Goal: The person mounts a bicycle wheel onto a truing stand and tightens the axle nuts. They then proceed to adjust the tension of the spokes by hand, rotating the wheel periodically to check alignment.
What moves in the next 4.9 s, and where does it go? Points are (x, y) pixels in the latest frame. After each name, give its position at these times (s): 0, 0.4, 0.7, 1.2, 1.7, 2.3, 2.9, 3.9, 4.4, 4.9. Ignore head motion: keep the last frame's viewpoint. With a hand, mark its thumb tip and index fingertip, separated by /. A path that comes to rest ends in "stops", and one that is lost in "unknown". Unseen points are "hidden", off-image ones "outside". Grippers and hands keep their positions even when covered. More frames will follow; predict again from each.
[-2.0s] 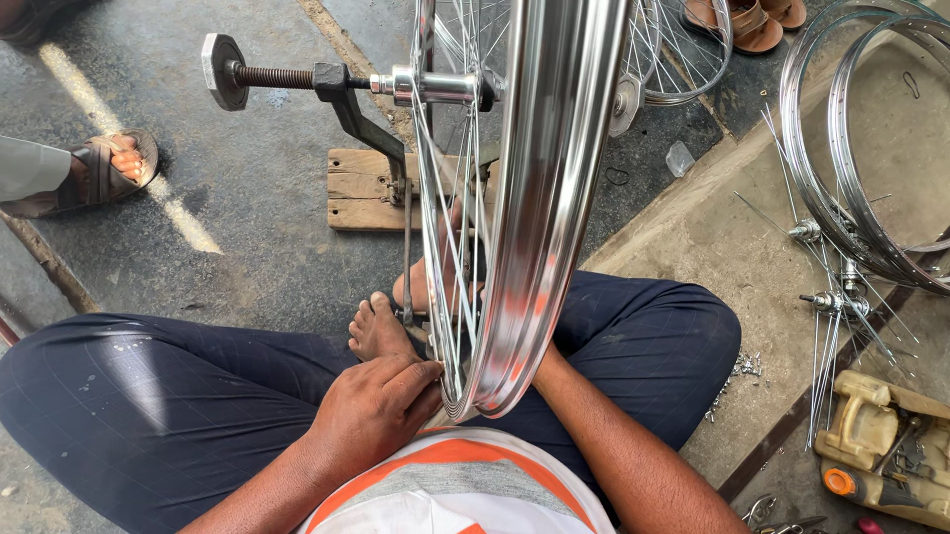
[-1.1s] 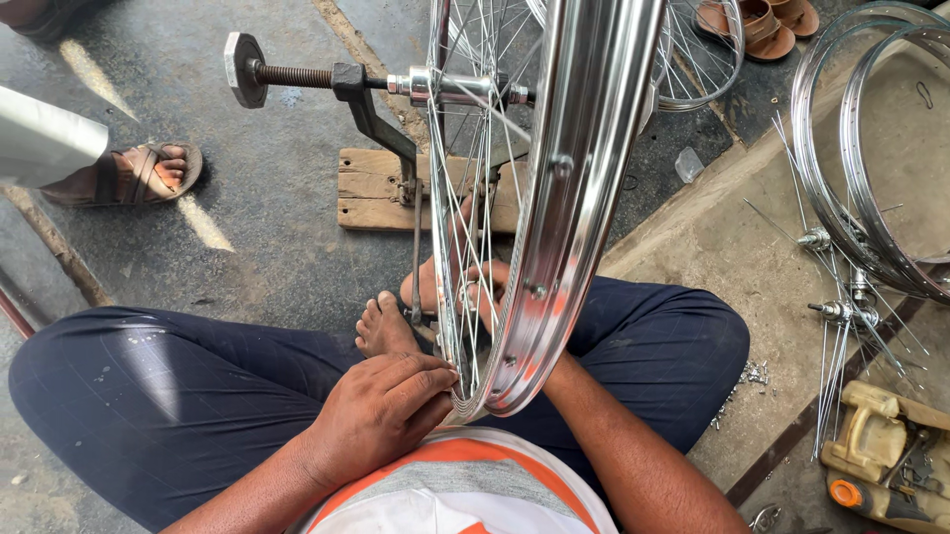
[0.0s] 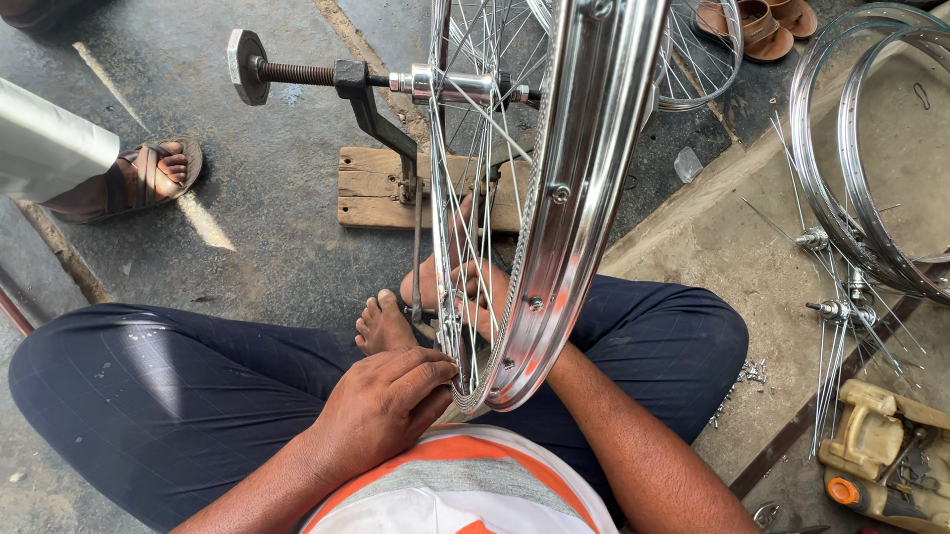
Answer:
chrome spoked bicycle wheel: (534, 185) (531, 185) (534, 185) (522, 187) (514, 188) (523, 184) (533, 189) (521, 192) (509, 185) (508, 183)
round metal spoke wrench: (453, 316) (451, 316) (451, 319) (451, 337) (450, 316) (447, 307) (447, 298) (445, 315) (444, 301) (446, 316)
left hand: (449, 401)/(449, 370) (449, 401)/(449, 370) (450, 401)/(449, 370) (457, 410)/(454, 379) (449, 406)/(449, 377) (453, 410)/(452, 378) (459, 415)/(456, 381) (429, 355)/(422, 334) (440, 308)/(451, 293) (447, 288)/(437, 276)
right hand: (450, 302)/(455, 278) (457, 300)/(451, 285) (452, 304)/(457, 286) (464, 329)/(433, 313) (443, 321)/(445, 302) (457, 304)/(453, 275) (452, 302)/(442, 274) (448, 302)/(437, 279) (485, 372)/(477, 342) (476, 375)/(465, 354)

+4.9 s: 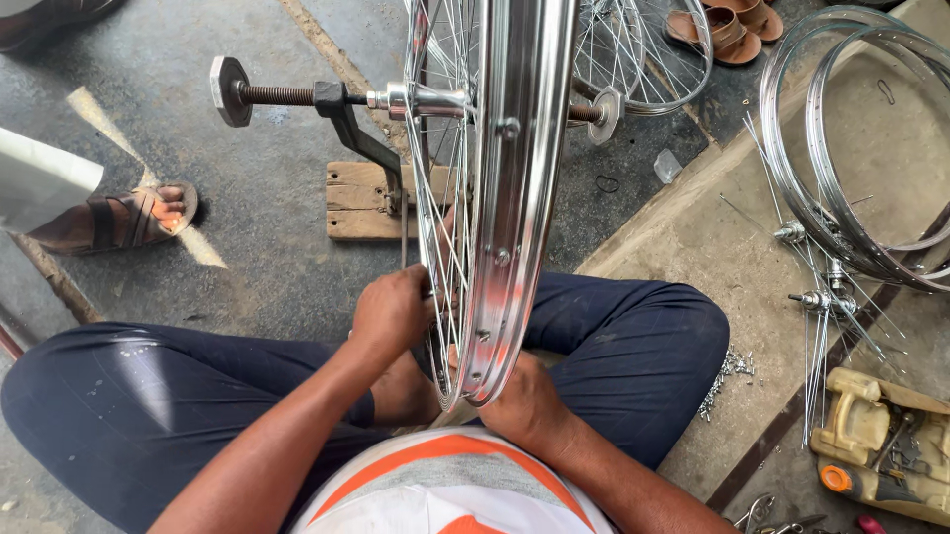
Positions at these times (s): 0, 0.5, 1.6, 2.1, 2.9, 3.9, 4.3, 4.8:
chrome spoked bicycle wheel: (487, 193) (494, 195) (504, 198) (488, 196) (505, 199) (493, 196) (488, 196) (498, 196)
round metal spoke wrench: (431, 326) (434, 343) (441, 357) (426, 309) (431, 303) (425, 302) (423, 306) hidden
left hand: (433, 298)/(423, 287) (433, 340)/(451, 323) (430, 359)/(457, 349) (428, 321)/(423, 298) (433, 317)/(436, 292) (425, 297)/(428, 281) (425, 299)/(426, 291) (424, 301)/(435, 283)
right hand: (462, 383)/(450, 363) (455, 416)/(456, 390) (463, 432)/(463, 396) (454, 396)/(452, 371) (448, 410)/(452, 386) (453, 405)/(454, 384) (451, 405)/(458, 386) (452, 403)/(455, 377)

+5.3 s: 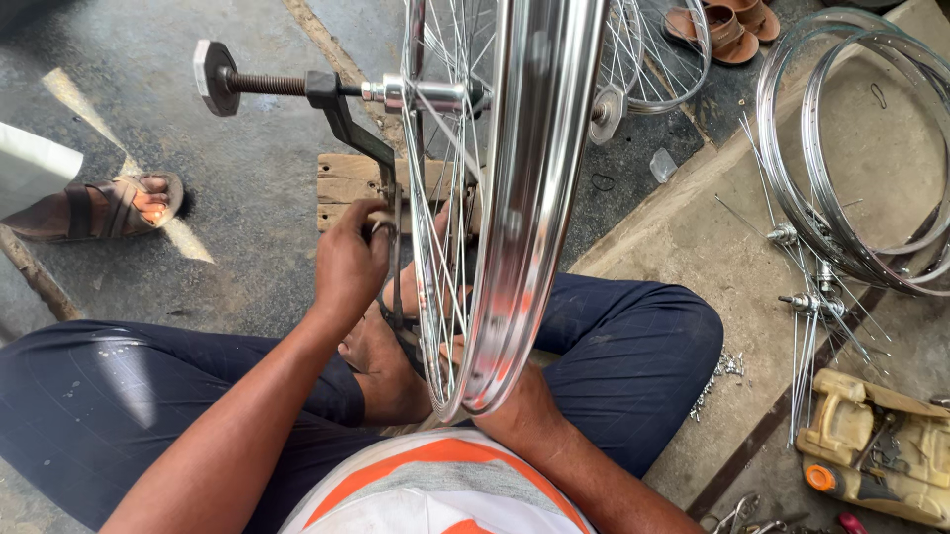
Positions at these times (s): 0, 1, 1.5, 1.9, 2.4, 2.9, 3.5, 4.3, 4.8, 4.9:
round metal spoke wrench: hidden (430, 297) (424, 300) (424, 303) (429, 323) (434, 345) (419, 315) (427, 299) (431, 313) (431, 314)
left hand: (383, 233)/(384, 213) (434, 299)/(426, 286) (438, 308)/(420, 299) (433, 326)/(448, 296) (445, 309)/(424, 287) (426, 344)/(453, 329) (426, 325)/(421, 296) (425, 312)/(434, 292) (439, 333)/(431, 289) (448, 338)/(435, 277)
right hand: (453, 384)/(447, 360) (452, 394)/(452, 371) (453, 397)/(453, 374) (447, 405)/(452, 379) (450, 400)/(453, 377) (456, 421)/(463, 386) (443, 410)/(454, 379) (445, 402)/(451, 374) (445, 404)/(450, 382) (447, 406)/(451, 388)

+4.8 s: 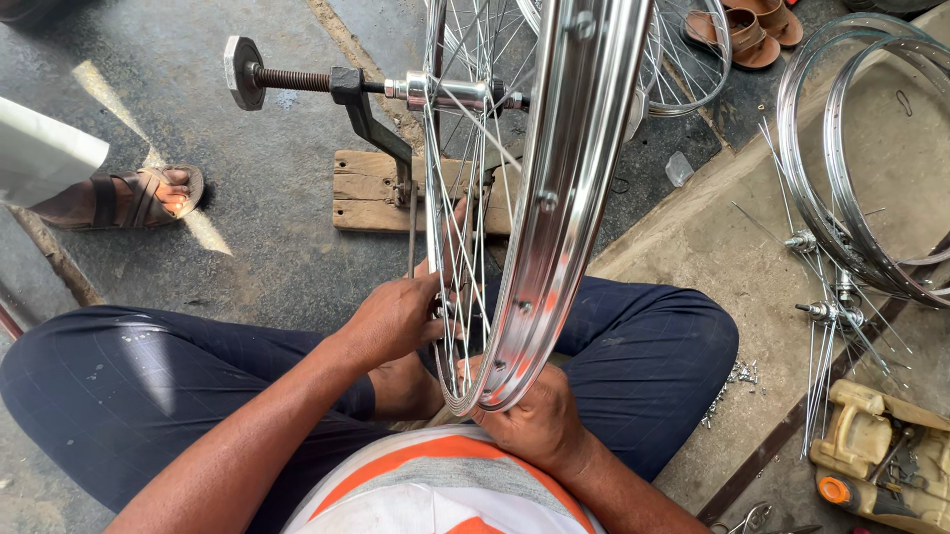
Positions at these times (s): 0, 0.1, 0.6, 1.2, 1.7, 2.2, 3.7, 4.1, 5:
round metal spoke wrench: (444, 310) (444, 310) (441, 304) (427, 271) (431, 296) (435, 299) hidden (443, 345) (381, 298)
left hand: (452, 330)/(445, 286) (461, 336)/(449, 274) (434, 317)/(443, 288) (424, 275)/(428, 258) (425, 292)/(429, 279) (433, 302)/(446, 290) (435, 284)/(429, 267) (436, 348)/(456, 328) (390, 310)/(386, 282)
right hand: (458, 401)/(464, 379) (460, 403)/(465, 385) (457, 399)/(465, 382) (455, 386)/(460, 360) (459, 387)/(460, 361) (460, 388)/(461, 368) (453, 383)/(456, 362) (462, 417)/(469, 390) (462, 398)/(467, 371)

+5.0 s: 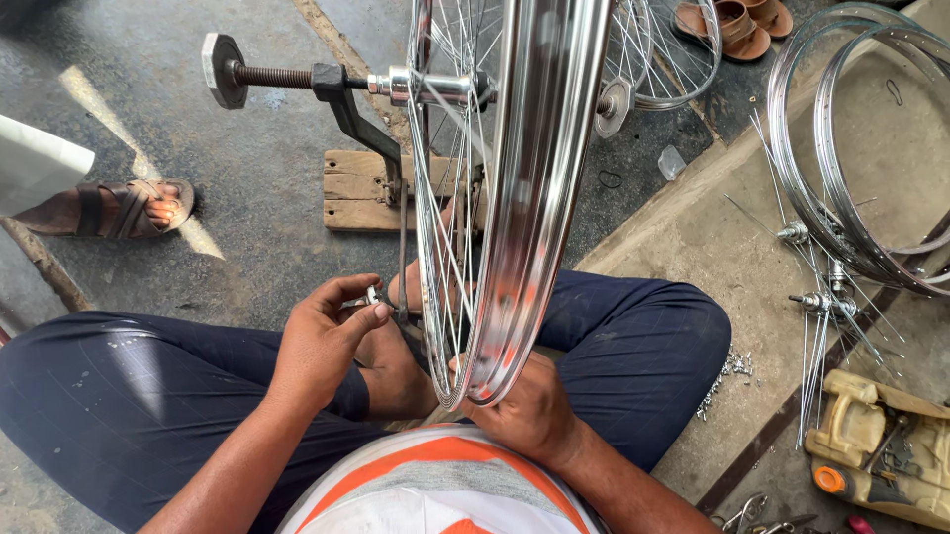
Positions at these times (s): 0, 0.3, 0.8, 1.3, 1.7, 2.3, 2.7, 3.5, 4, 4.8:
round metal spoke wrench: (373, 298) (415, 303) (429, 300) (432, 311) (425, 307) (430, 299) hidden hidden (449, 359) (424, 273)
left hand: (382, 311)/(378, 282) (419, 315)/(415, 289) (434, 310)/(421, 288) (426, 308)/(431, 296) (423, 293)/(430, 280) (431, 298)/(434, 294) (432, 294)/(424, 284) (452, 303)/(430, 288) (440, 359)/(476, 330) (418, 281)/(423, 263)
right hand: (455, 397)/(460, 370) (452, 401)/(458, 377) (455, 404)/(459, 378) (450, 396)/(458, 360) (451, 401)/(462, 383) (451, 403)/(458, 380) (449, 402)/(459, 375) (462, 384)/(457, 362) (475, 428)/(475, 391) (459, 395)/(459, 369)

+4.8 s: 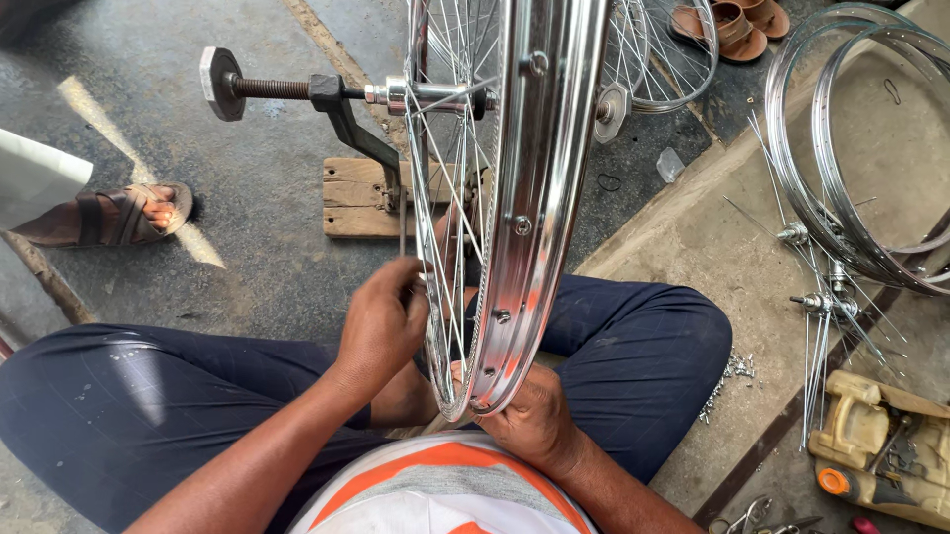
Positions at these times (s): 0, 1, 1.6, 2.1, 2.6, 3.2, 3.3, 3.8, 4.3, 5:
chrome spoked bicycle wheel: (502, 193) (492, 196) (496, 193) (501, 189) (518, 167) (514, 163) (515, 169) (508, 161) (492, 196) (507, 200)
round metal spoke wrench: (422, 280) (423, 302) (431, 316) (433, 313) (441, 354) (450, 384) (450, 388) (446, 363) hidden hidden
left hand: (415, 288)/(420, 270) (434, 311)/(421, 300) (443, 312)/(422, 283) (442, 322)/(417, 295) (443, 355)/(438, 329) (436, 389)/(443, 319) (437, 390)/(447, 316) (441, 369)/(439, 309) (407, 402)/(399, 358) (422, 409)/(425, 377)
right hand: (457, 401)/(457, 376) (453, 406)/(453, 387) (455, 414)/(459, 395) (454, 414)/(460, 391) (449, 356)/(426, 310) (474, 382)/(414, 331) (472, 385)/(418, 336) (441, 386)/(422, 328) (426, 357)/(411, 327) (412, 345)/(430, 320)

